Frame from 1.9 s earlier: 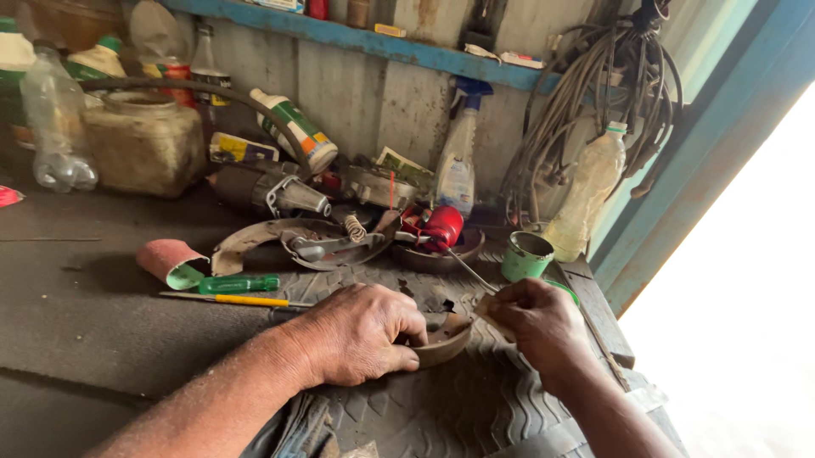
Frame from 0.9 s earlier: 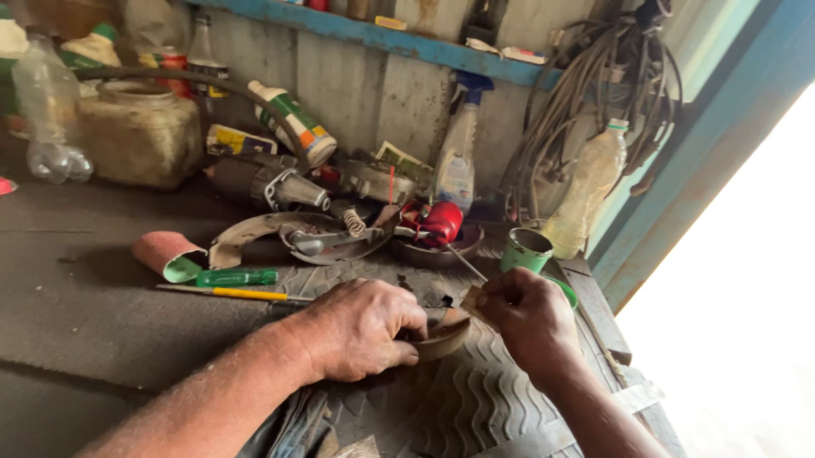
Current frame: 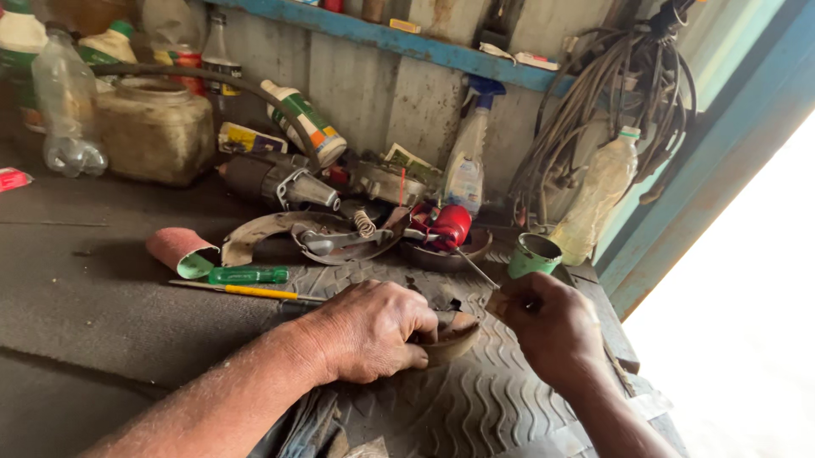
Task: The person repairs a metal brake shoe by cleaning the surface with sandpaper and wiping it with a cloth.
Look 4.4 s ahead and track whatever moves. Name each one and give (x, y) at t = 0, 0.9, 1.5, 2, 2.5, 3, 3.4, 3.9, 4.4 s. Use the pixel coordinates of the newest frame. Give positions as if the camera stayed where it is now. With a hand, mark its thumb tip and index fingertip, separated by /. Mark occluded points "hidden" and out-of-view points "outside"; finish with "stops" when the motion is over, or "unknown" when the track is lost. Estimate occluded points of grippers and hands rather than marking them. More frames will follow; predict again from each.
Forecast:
rusty curved metal brake shoe: (439, 341) (439, 339) (420, 338) (426, 342) (425, 330) (394, 338) (418, 349) (422, 358) (423, 355)
small folded piece of brown sandpaper: (499, 305) (492, 301) (508, 311) (512, 302) (481, 329) (428, 374) (475, 313) (464, 315) (444, 317)
left hand: (419, 367)/(423, 346) (421, 369)/(425, 348) (372, 361)/(395, 315) (371, 326)/(394, 307) (386, 302)/(373, 215) (398, 311)/(398, 298) (421, 353)/(430, 314) (404, 411)/(434, 305) (404, 413)/(426, 318)
right hand: (503, 305)/(511, 296) (491, 299)/(506, 291) (508, 308)/(518, 306) (516, 299)/(524, 299) (483, 331)/(484, 327) (434, 378)/(432, 371) (469, 305)/(480, 308) (458, 312)/(474, 311) (444, 308)/(456, 311)

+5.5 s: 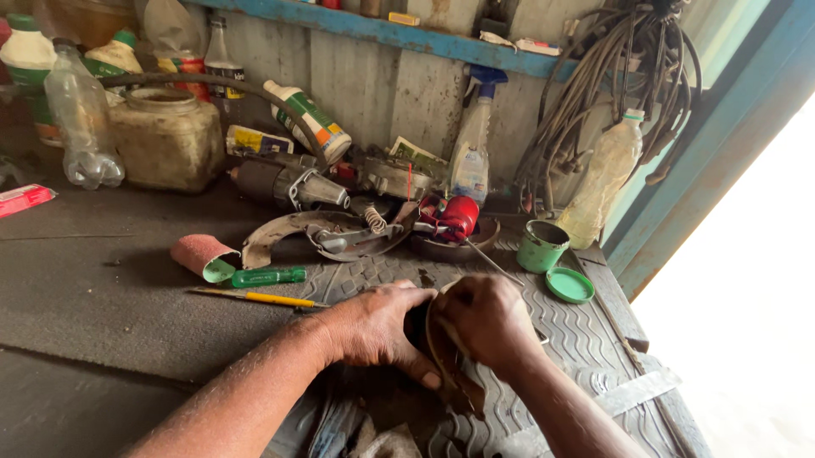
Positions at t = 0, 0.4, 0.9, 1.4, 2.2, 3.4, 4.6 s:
rusty curved metal brake shoe: (443, 346) (443, 350) (445, 343) (440, 331) (407, 318) (406, 321) (413, 312)
small folded piece of brown sandpaper: (444, 318) (455, 345) (453, 330) (472, 376) (474, 279) (412, 336) (424, 374)
left hand: (429, 393)/(438, 298) (434, 396)/(450, 306) (449, 401)/(449, 299) (441, 396)/(449, 299) (404, 390)/(408, 263) (392, 383)/(410, 322) (392, 381)/(408, 309)
right hand: (443, 305)/(447, 301) (440, 328)/(444, 326) (438, 307)/(440, 310) (451, 362)/(456, 354) (474, 277)/(473, 276) (404, 328)/(424, 326) (428, 374)/(442, 369)

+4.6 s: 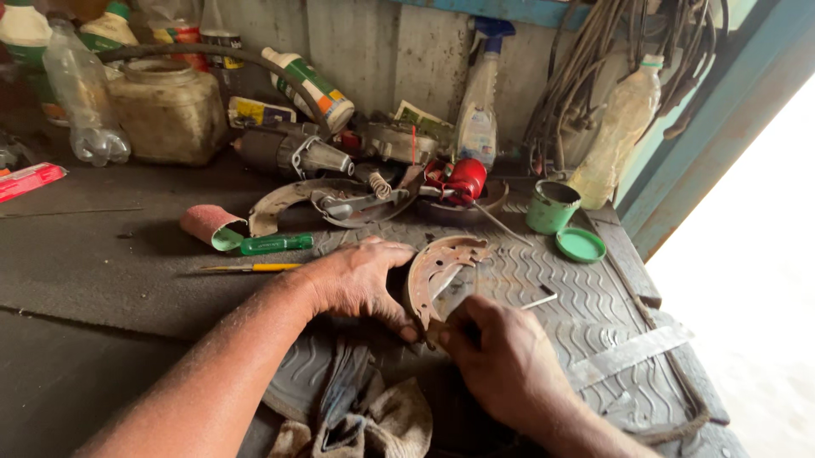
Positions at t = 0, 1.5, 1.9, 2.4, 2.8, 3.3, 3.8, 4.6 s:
rusty curved metal brake shoe: (425, 275) (440, 303) (447, 310) (445, 310) (445, 306) (446, 303) (375, 336) (380, 305)
small folded piece of brown sandpaper: (438, 333) (518, 294) (471, 291) (467, 288) (460, 282) (497, 269) (525, 263) (569, 275)
left hand: (406, 341)/(421, 273) (455, 341)/(444, 309) (459, 347)/(439, 308) (452, 346)/(428, 306) (452, 345)/(428, 303) (461, 334)/(443, 303) (469, 343)/(452, 306) (403, 268)/(384, 267)
right hand: (441, 333)/(456, 328) (519, 290)/(518, 292) (474, 290)/(488, 292) (469, 286)/(480, 287) (461, 279)/(473, 275) (495, 268)/(507, 273) (522, 261)/(537, 269) (579, 254)/(565, 252)

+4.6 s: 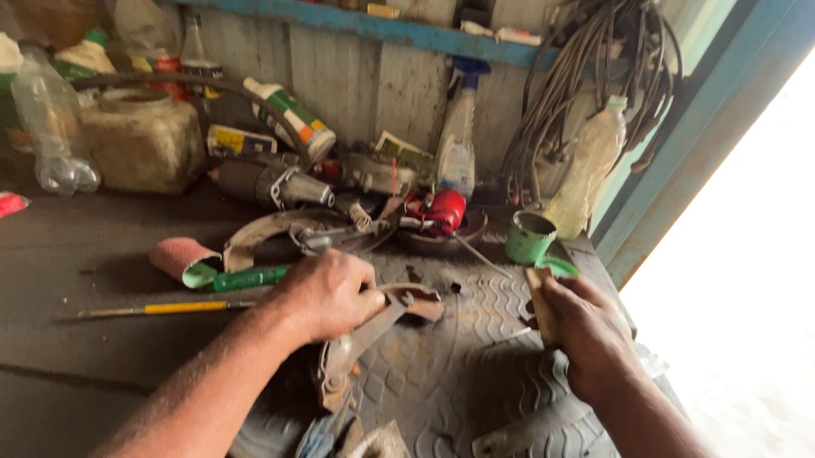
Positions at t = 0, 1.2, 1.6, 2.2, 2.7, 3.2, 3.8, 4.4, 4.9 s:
rusty curved metal brake shoe: (357, 338) (366, 347) (365, 361) (366, 385) (368, 378) (362, 345) (374, 336) (372, 344) (370, 343)
small folded piece of brown sandpaper: (542, 303) (443, 312) (489, 298) (438, 309) (443, 299) (451, 357) (444, 302) (385, 300) (385, 309)
left hand: (380, 299)/(361, 298) (393, 310)/(380, 308) (412, 307)/(385, 300) (402, 351)/(412, 322) (433, 350)/(445, 326) (398, 291)/(397, 288) (390, 285)/(398, 286) stops
right hand: (551, 283)/(538, 280) (463, 326)/(439, 318) (501, 305)/(492, 294) (461, 334)/(430, 313) (461, 323)/(444, 303) (459, 355)/(458, 356) (457, 310)/(451, 303) (416, 332)/(381, 308) (410, 328)/(382, 307)

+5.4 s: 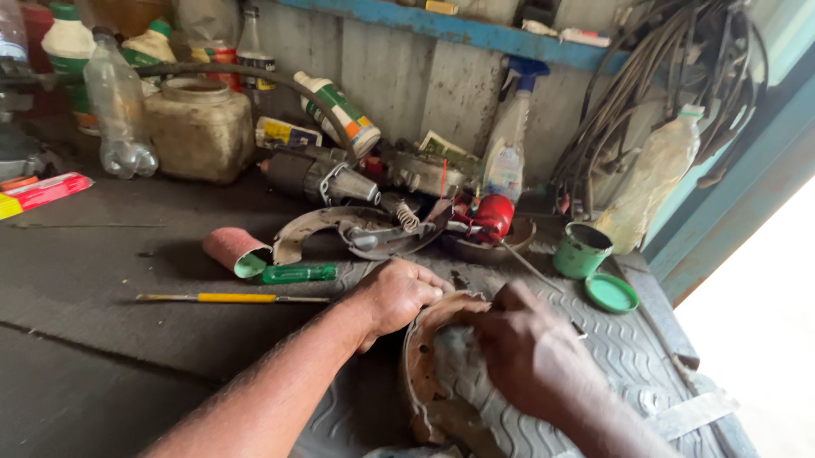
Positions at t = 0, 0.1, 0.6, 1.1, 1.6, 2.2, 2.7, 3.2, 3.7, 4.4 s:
rusty curved metal brake shoe: (419, 351) (423, 349) (421, 350) (422, 348) (423, 351) (423, 350) (424, 350) (438, 343) stops
small folded piece of brown sandpaper: (469, 318) (454, 322) (465, 302) (493, 302) (463, 305) (450, 301) (461, 307) (492, 290) (482, 297) (451, 299)
right hand: (486, 335)/(463, 316) (480, 346)/(459, 324) (486, 320)/(461, 303) (511, 309)/(485, 298) (489, 329)/(460, 305) (478, 338)/(446, 311) (483, 337)/(460, 314) (513, 310)/(488, 290) (510, 319)/(478, 295) (478, 333)/(443, 312)

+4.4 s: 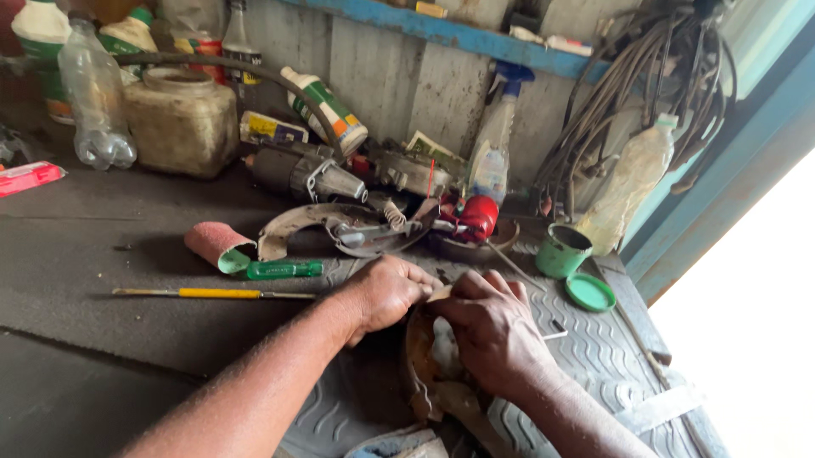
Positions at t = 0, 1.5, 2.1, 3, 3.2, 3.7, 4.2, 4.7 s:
small folded piece of brown sandpaper: (436, 299) (418, 352) (419, 358) (430, 336) (442, 329) (426, 346) (445, 289) (411, 344)
left hand: (431, 291)/(441, 291) (429, 296)/(440, 296) (428, 294)/(439, 293) (428, 293)/(441, 292) (432, 295)/(441, 295) (428, 295)/(439, 297) (413, 300)/(436, 294) (412, 301)/(439, 296)
right hand: (461, 332)/(427, 312) (439, 374)/(415, 351) (441, 380)/(413, 361) (460, 343)/(437, 338) (464, 337)/(442, 332) (454, 357)/(423, 348) (461, 312)/(443, 295) (442, 358)/(411, 341)

